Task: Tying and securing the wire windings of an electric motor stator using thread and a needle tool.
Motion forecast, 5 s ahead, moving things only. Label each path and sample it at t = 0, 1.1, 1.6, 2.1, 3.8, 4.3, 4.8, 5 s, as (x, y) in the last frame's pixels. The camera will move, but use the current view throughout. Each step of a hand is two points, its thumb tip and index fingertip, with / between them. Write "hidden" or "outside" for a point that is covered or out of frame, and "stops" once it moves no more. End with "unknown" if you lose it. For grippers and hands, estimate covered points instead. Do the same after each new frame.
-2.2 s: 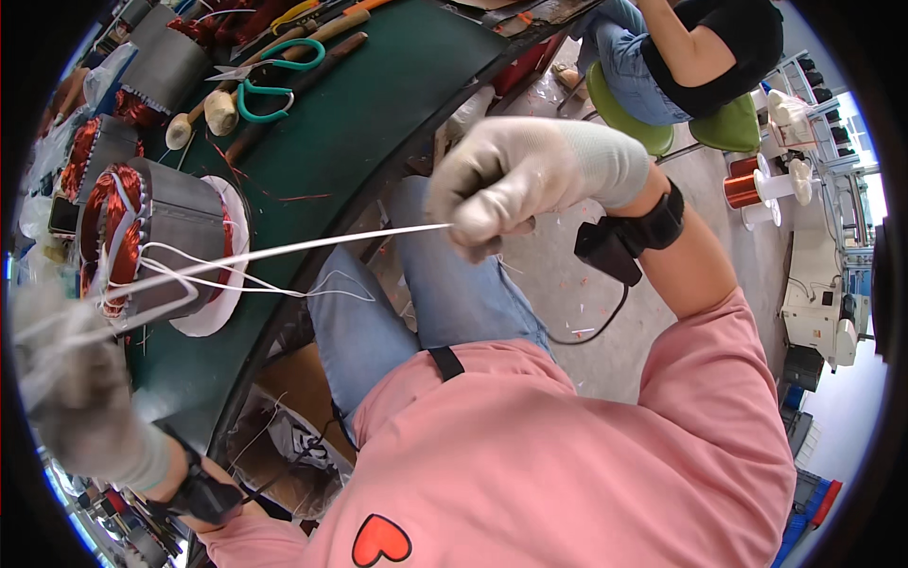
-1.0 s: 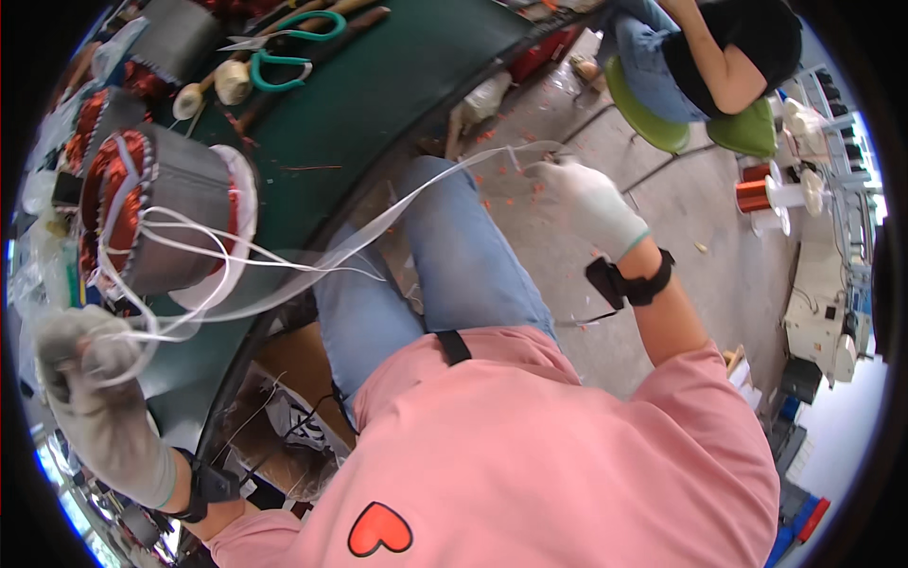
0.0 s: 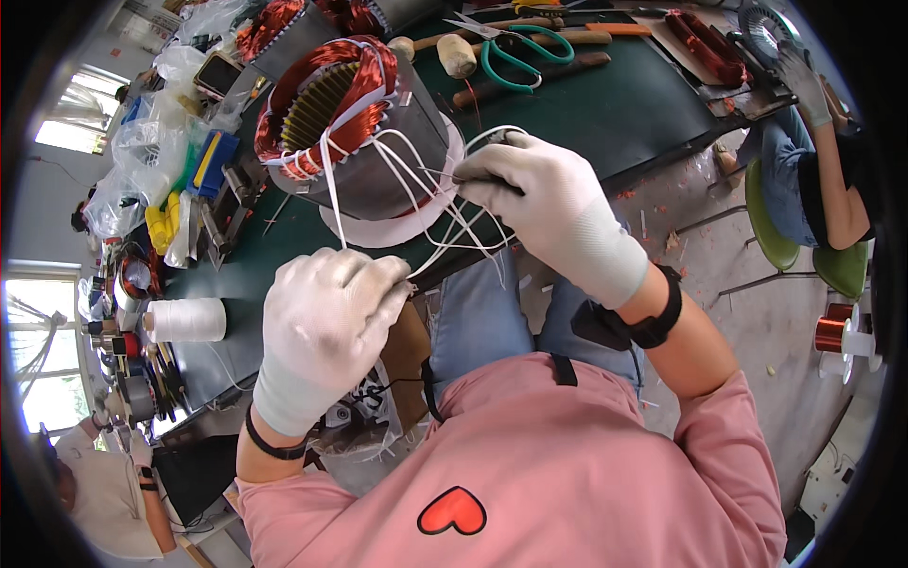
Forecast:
white binding thread: (440, 234) (485, 163) (487, 161) (459, 172) (544, 144) (492, 150) (519, 205) (531, 212)
left hand: (394, 295)/(393, 276) (330, 113)/(340, 98) (328, 128)/(347, 111) (314, 104)/(330, 96) (336, 127)/(342, 116) (202, 78)/(216, 56) (281, 166)/(300, 139) (308, 145)/(322, 131)
right hand: (479, 192)/(474, 177) (750, 308)/(725, 313) (807, 330)/(804, 321) (726, 224)/(732, 189) (843, 324)/(837, 307) (840, 320)/(838, 297) (835, 399)/(843, 388) (840, 412)/(852, 405)

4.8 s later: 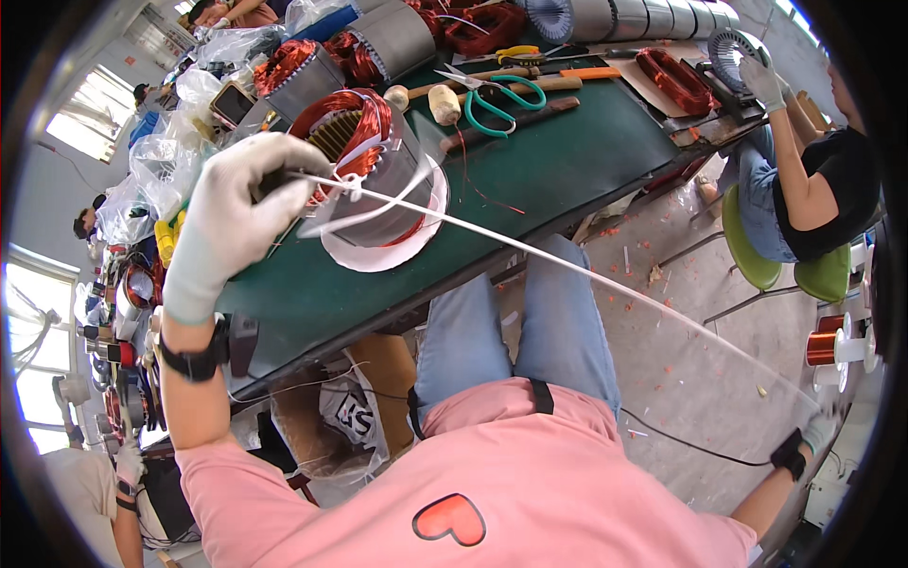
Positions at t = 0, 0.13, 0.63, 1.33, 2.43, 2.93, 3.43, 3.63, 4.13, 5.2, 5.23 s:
steel motor stator with copper windings: (363, 168) (363, 168) (363, 168) (363, 168) (363, 168) (392, 163) (359, 173) (359, 173) (361, 156) stops
white binding thread: (497, 237) (518, 244) (454, 235) (443, 205) (376, 172) (539, 308) (471, 268) (462, 234) (438, 188) (421, 200) (429, 200)
left hand: (307, 178)/(324, 158) (326, 165)/(337, 155) (329, 107)/(340, 81) (329, 153)/(322, 154) unknown
right hand: (815, 397)/(822, 386) (823, 408)/(834, 399) (825, 346)/(817, 320) (761, 316)/(750, 302) (742, 318)/(735, 305) (604, 279)/(624, 243) (755, 383)/(747, 368) (595, 300)/(575, 301) (492, 198)/(471, 215) (481, 199)/(452, 214) (471, 210)/(448, 231)

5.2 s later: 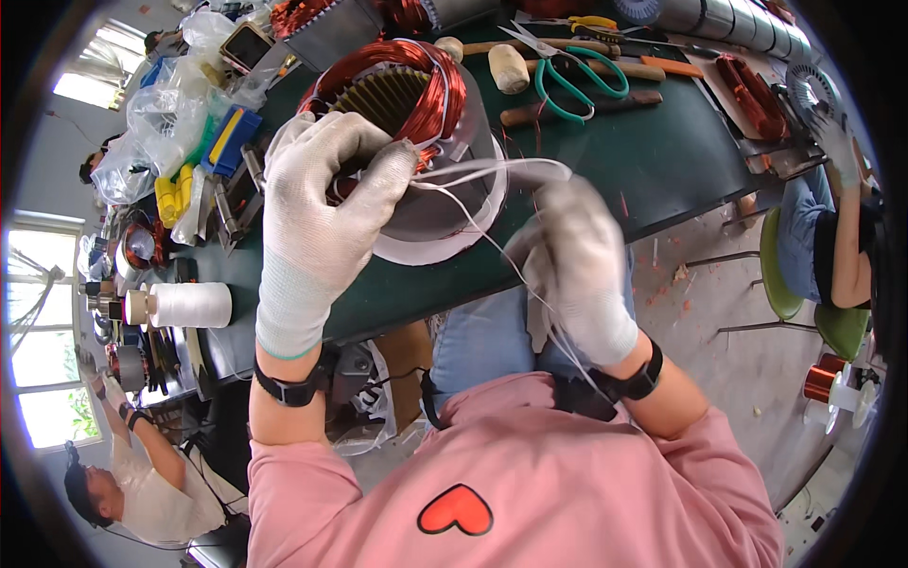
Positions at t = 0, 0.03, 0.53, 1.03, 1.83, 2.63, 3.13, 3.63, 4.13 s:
steel motor stator with copper windings: (404, 142) (406, 141) (393, 150) (400, 147) (400, 147) (406, 148) (403, 147) (388, 154) (432, 164)
white binding thread: (468, 192) (477, 192) (567, 213) (602, 295) (502, 257) (440, 208) (433, 208) (449, 202) (597, 322)
metal lacing needle: hidden hidden hidden hidden hidden (433, 217) (419, 221) (303, 46) hidden
left hand: (401, 155)/(383, 169) (400, 155)/(382, 169) (362, 170)/(348, 179) (539, 302)/(567, 244) (309, 198)/(311, 157) (358, 97)/(373, 89) (344, 113)/(358, 97) (249, 52)/(270, 29) (408, 176)/(438, 155)
right hand: (544, 211)/(505, 219) (529, 218)/(497, 234) (677, 274)/(640, 242) (809, 403)/(783, 388) (693, 278)/(669, 257) (459, 235)/(403, 252) (434, 266)/(453, 297) (480, 231)/(437, 218) (729, 452)/(702, 430)

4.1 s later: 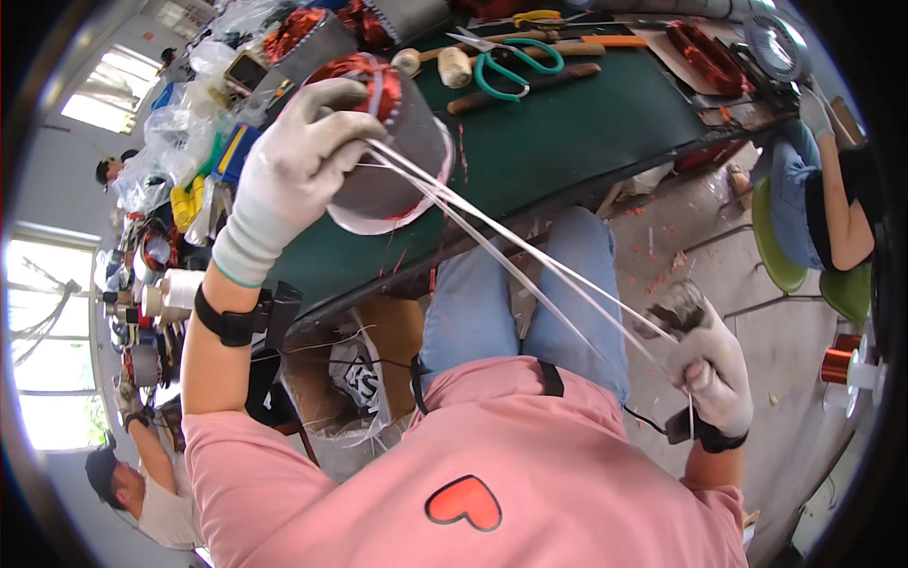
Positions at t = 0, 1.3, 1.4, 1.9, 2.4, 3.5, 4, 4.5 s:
white binding thread: (518, 246) (446, 186) (445, 192) (450, 211) (369, 211) (405, 200) (597, 137) (571, 246)
left hand: (356, 145)/(373, 125) (537, 363)/(546, 346) (527, 352)/(528, 331) (323, 405)/(350, 400) (419, 405)/(421, 398) (441, 474)/(481, 461) (393, 245)/(420, 225) (367, 156)/(354, 110)
right hand: (696, 384)/(671, 372) outside/(585, 16) outside/(577, 20) outside/(618, 12) (709, 81)/(680, 82) (705, 106)/(685, 104) (801, 193)/(802, 196) unknown

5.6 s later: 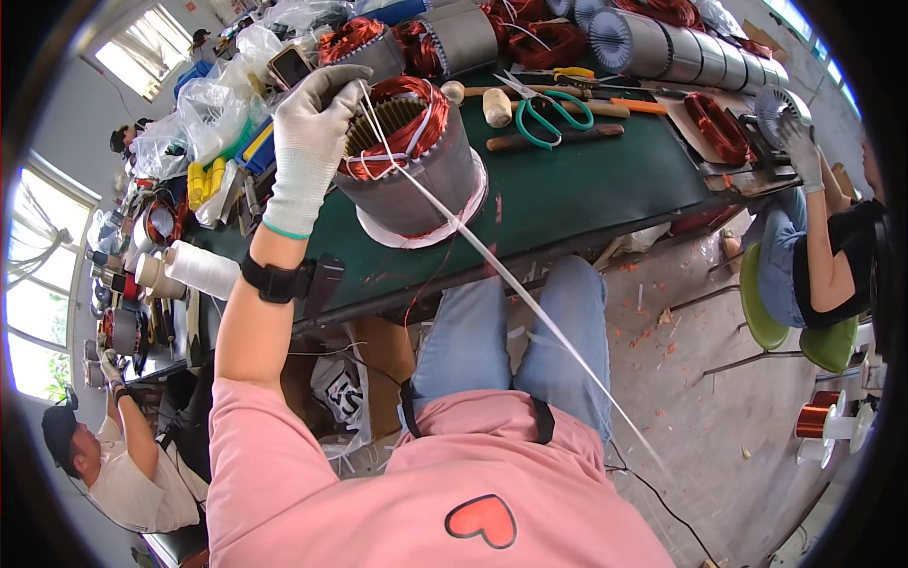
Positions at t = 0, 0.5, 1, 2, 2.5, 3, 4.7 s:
steel motor stator with copper windings: (407, 156) (407, 156) (410, 149) (414, 153) (408, 152) (413, 155) (432, 151)
white binding thread: (482, 253) (436, 211) (413, 180) (459, 211) (518, 234) (401, 189) (557, 265)
metal lacing needle: hidden hidden (471, 186) (638, 248) (679, 269) (400, 202) hidden
left hand: (357, 81)/(366, 73) (438, 271)/(447, 254) (391, 172)/(393, 162) (401, 169)/(384, 159) (337, 153)/(334, 135) (380, 117)/(388, 119) (412, 160)/(428, 149)
right hand: (754, 503)/(763, 486) (479, 203)/(455, 212) (444, 201)/(429, 225) (523, 247)/(482, 228) (693, 259)/(679, 254) (403, 217)/(381, 243) (437, 284)/(434, 279)

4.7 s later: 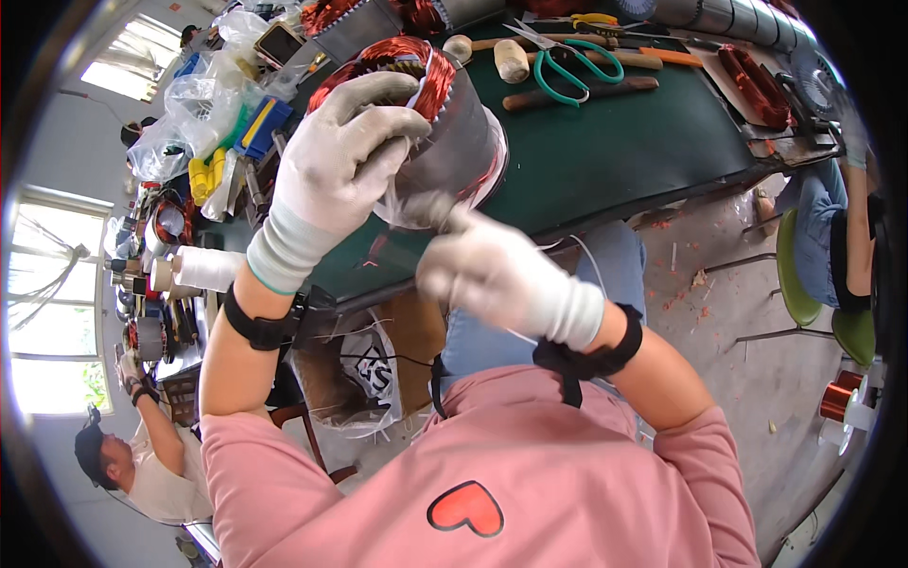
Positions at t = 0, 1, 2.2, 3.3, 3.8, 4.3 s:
steel motor stator with copper windings: (418, 125) (363, 106) (369, 124) (376, 121) (391, 124) (414, 140)
white binding thread: (582, 248) (401, 165) (528, 191) (415, 165) (467, 240) (539, 239)
metal lacing needle: hidden hidden hidden (422, 172) (370, 107) (416, 93)
left hand: (397, 139)/(414, 123) (388, 149)/(371, 129) (362, 152)/(349, 135) (369, 100)/(374, 91) (296, 69)/(315, 45) (384, 141)/(398, 125)
right hand: (443, 280)/(441, 272) (428, 201)/(422, 225) (763, 262)/(745, 250) (445, 200)/(415, 228) (440, 209)/(401, 140) (799, 456)/(795, 450)

